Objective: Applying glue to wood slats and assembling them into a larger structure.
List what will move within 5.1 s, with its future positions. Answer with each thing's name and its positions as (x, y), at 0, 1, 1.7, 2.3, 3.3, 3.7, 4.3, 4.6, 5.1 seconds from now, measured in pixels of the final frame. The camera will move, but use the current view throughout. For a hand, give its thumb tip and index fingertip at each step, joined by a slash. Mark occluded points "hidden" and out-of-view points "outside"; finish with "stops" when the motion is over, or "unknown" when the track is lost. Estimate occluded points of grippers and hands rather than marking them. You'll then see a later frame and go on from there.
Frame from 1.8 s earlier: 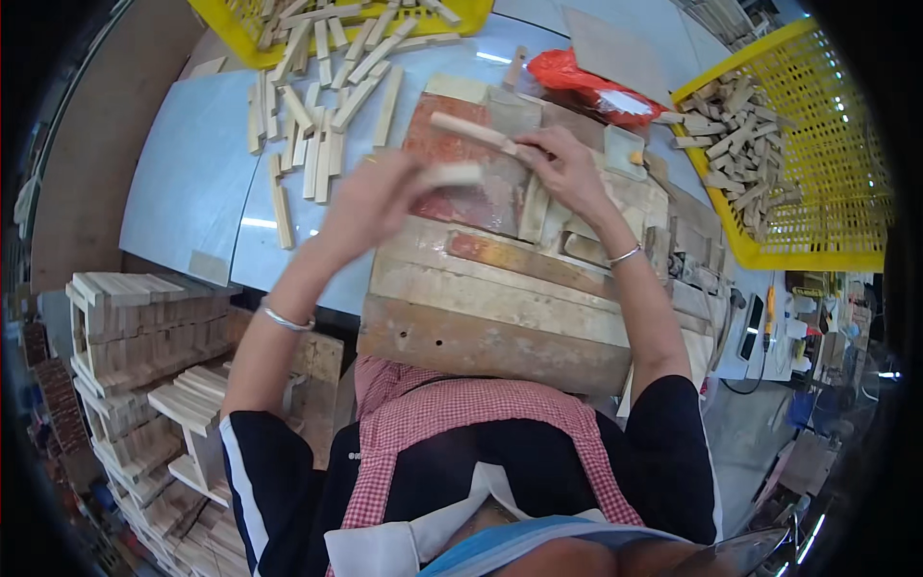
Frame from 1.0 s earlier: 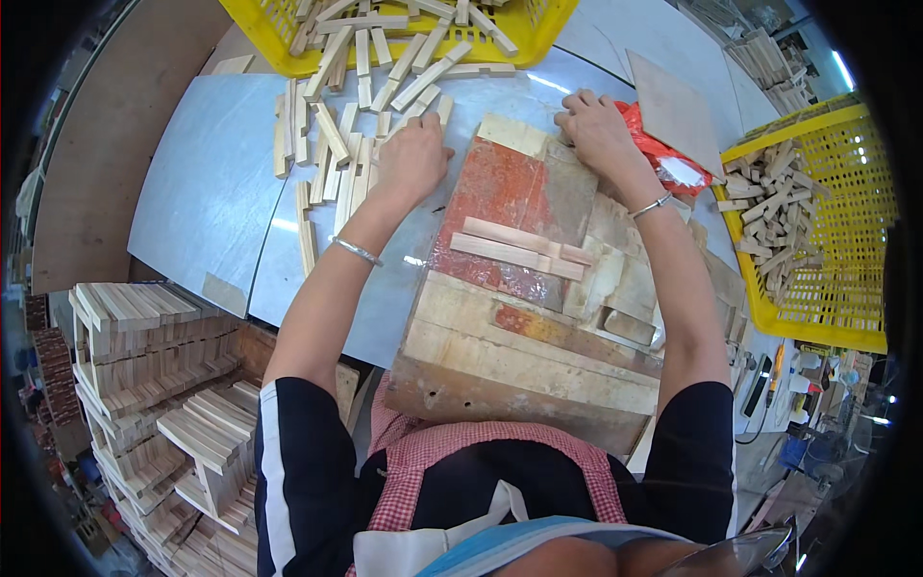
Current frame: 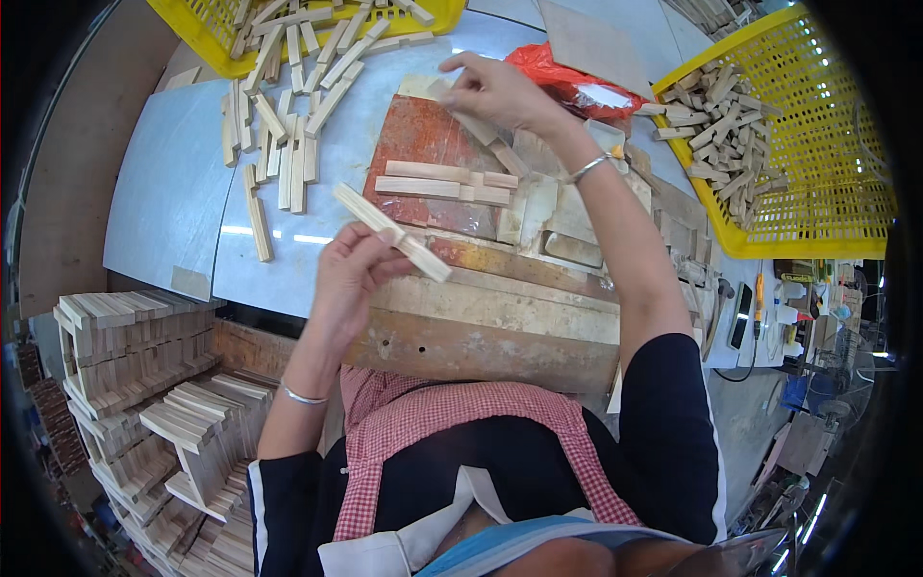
notched wood slat: (392, 232) (438, 205) (447, 194) stops
notched wood slat: (479, 128) (452, 158) (457, 152) stops
notched wood slat: (257, 213) (257, 213) (252, 218) (244, 221) (449, 214) (450, 203) stops
notched wood slat: (333, 98) (333, 98) (322, 112) (394, 49) (466, 140) stops
notched wood slat: (270, 117) (270, 117) (270, 117) (270, 117) (270, 117) (270, 117) (266, 116) (232, 150) (331, 185)
notched wood slat: (312, 140) (312, 140) (312, 140) (312, 140) (312, 140) (312, 140) (318, 143) (335, 146) (402, 54)
left hand: (382, 226)/(388, 227) (426, 211)/(446, 225) (261, 226)/(249, 223) (230, 241)/(258, 214) (421, 226)/(433, 207) (358, 183)/(351, 168) (267, 134)/(269, 145) (233, 176)/(254, 161) (307, 227)/(303, 209)
right hand: (443, 99)/(441, 77) (469, 135)/(465, 130) (358, 96)/(333, 94) (422, 66)/(426, 43) (517, 144)/(507, 135) (518, 125)/(507, 121) (346, 112)/(328, 110) (352, 112)/(336, 110) (464, 67)/(468, 55)

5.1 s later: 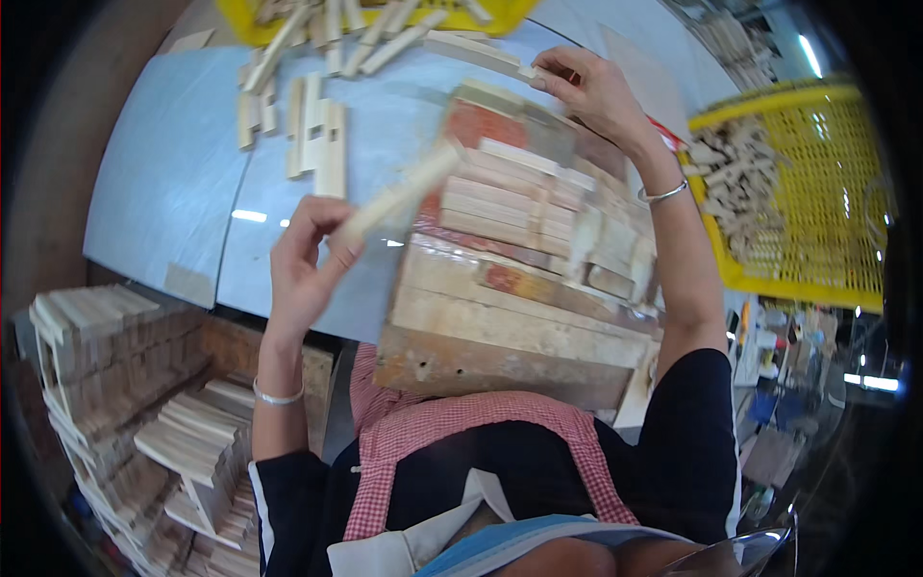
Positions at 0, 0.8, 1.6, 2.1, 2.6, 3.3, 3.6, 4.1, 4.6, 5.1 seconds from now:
notched wood slat: (397, 195) (522, 252) (514, 242) stops
notched wood slat: (483, 58) (540, 147) (535, 137) stops
notched wood slat: (335, 151) (335, 151) (343, 152) (347, 173) (358, 169) (289, 190) (313, 177) (327, 206) (514, 278) (535, 275)
notched wood slat: (320, 150) (320, 150) (328, 149) (335, 168) (333, 161) (338, 176) stops
notched wood slat: (402, 42) (402, 42) (402, 42) (409, 55) (416, 53) (430, 112) (437, 166) (500, 154) (537, 116) (524, 118)
left hand: (356, 238)/(353, 215) (473, 258)/(490, 248) (357, 186)/(335, 175) (349, 216)/(342, 226) (359, 192)/(344, 181) (316, 167)/(323, 155) (372, 162)/(359, 149) (281, 156)/(374, 153) (470, 275)/(474, 247) (505, 293)/(527, 274)
right hand: (541, 87)/(544, 73) (574, 162)/(565, 153) (467, 44)/(449, 28) (438, 38)/(430, 30) (458, 55)/(447, 47) (487, 121)/(467, 118) (497, 175)/(477, 153) (555, 174)/(527, 169) (580, 127)/(567, 127) (551, 124)/(552, 123)

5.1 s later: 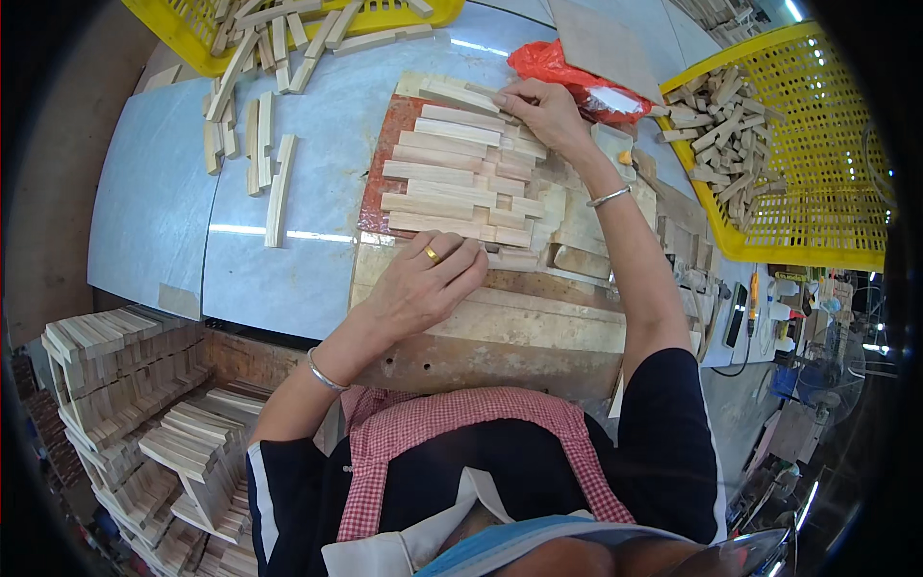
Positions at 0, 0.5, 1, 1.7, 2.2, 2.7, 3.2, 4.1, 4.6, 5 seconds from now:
notched wood slat: (473, 257) (474, 253) (474, 248) (461, 233) (461, 233) (461, 233) (444, 234) stops
left hand: (459, 279)/(478, 257) (455, 278)/(478, 259) (460, 273)/(482, 249) (442, 238)/(458, 210) (408, 102)/(396, 82) (382, 151)/(348, 103) (430, 250)/(373, 144) (424, 245)/(375, 142) (380, 133)/(362, 100) (395, 120)/(380, 93)
right hand: (498, 99)/(502, 98) (491, 101)/(497, 98) (491, 103)/(496, 101) (485, 93)/(489, 87) (544, 87)/(512, 71) (557, 136)/(552, 105) (474, 258)/(524, 188) (465, 250)/(523, 184) (492, 174)/(540, 128) (488, 157)/(529, 115)

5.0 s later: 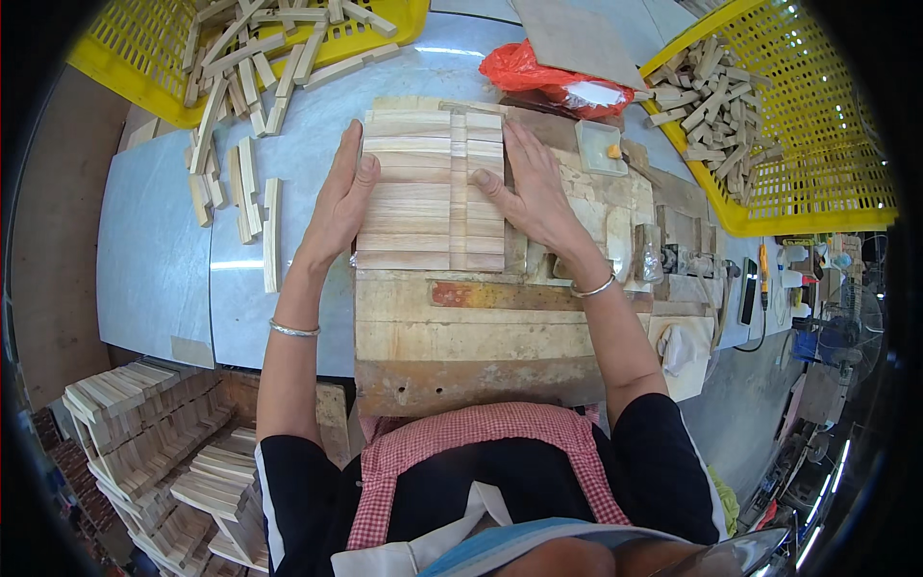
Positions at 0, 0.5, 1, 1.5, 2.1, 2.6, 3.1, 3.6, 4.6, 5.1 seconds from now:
small wooden-handled glue brush: (636, 162) (636, 162) (636, 162) (636, 162) (636, 162) (636, 162) (636, 162) (636, 162) (629, 140) (616, 79)
left hand: (373, 154)/(356, 125) (370, 150)/(359, 124) (373, 156)/(356, 129) (486, 81)/(496, 47) (699, 192)/(701, 129) (461, 234)/(451, 170) (436, 174)/(403, 128) (431, 168)/(407, 123) unknown
right hand: (472, 177)/(511, 124) (463, 172)/(504, 123) (470, 170)/(506, 124) (578, 259)/(602, 212) (630, 299)/(641, 256) (528, 165)/(521, 132) (453, 127)/(442, 110) (467, 133)/(454, 111) (614, 139)/(615, 142) (608, 75)/(605, 78)

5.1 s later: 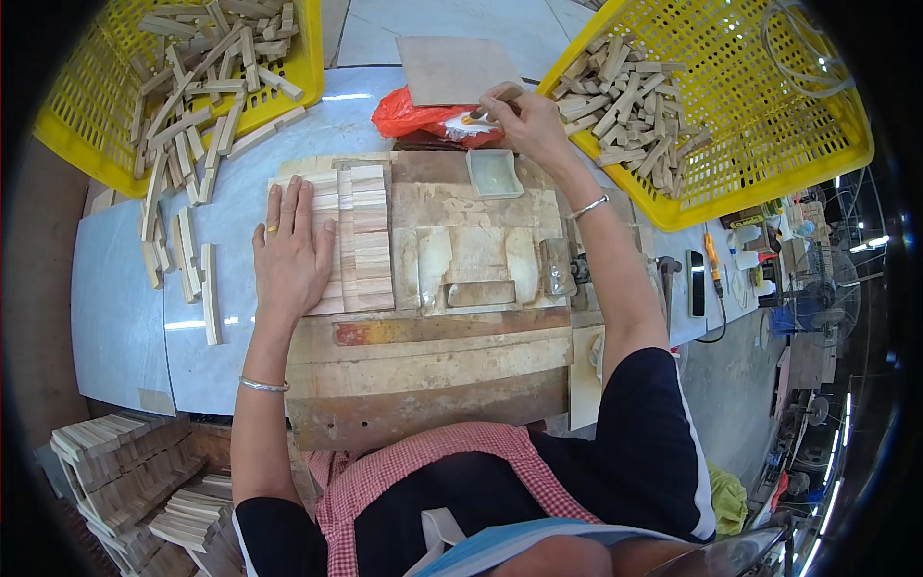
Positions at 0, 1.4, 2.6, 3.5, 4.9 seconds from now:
small wooden-handled glue brush: (499, 101) (506, 103) (336, 137) (348, 165) (354, 142)
right hand: (487, 100)/(490, 103) (504, 90)/(494, 104) (323, 147)/(335, 144) (346, 170)/(352, 169) (343, 141)/(363, 144)

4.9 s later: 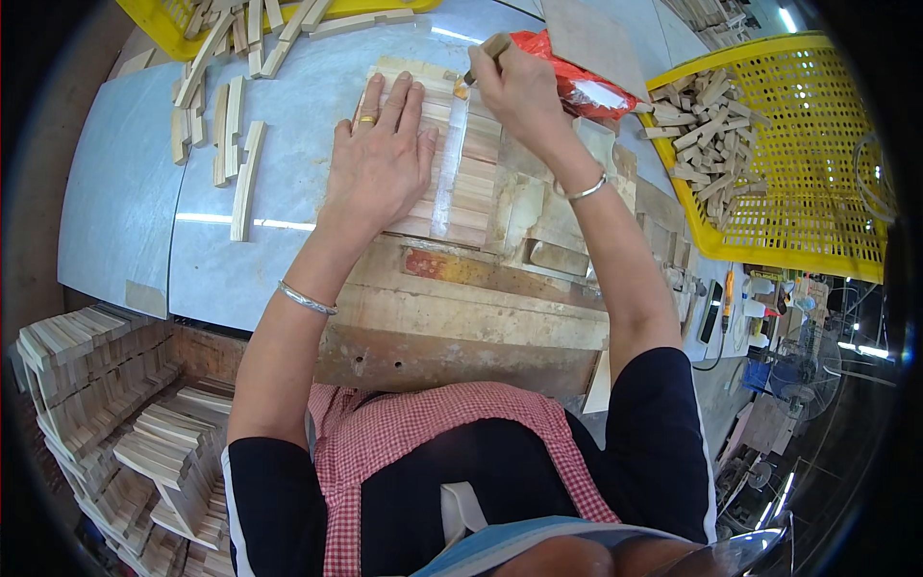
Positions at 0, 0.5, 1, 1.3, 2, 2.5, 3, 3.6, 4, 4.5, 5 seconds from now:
small wooden-handled glue brush: (483, 62) (502, 206) (630, 87) (623, 77) (462, 243) (476, 222) (476, 86) (494, 46) (488, 46) (470, 46) (456, 170)
right hand: (469, 57)/(485, 68) (506, 198)/(504, 193) (626, 71)/(621, 82) (627, 60)/(609, 73) (448, 240)/(445, 232) (455, 213)/(468, 217) (459, 88)/(479, 102) (481, 34)/(500, 54) (475, 40)/(491, 55) (453, 40)/(476, 57) (438, 167)/(465, 179)

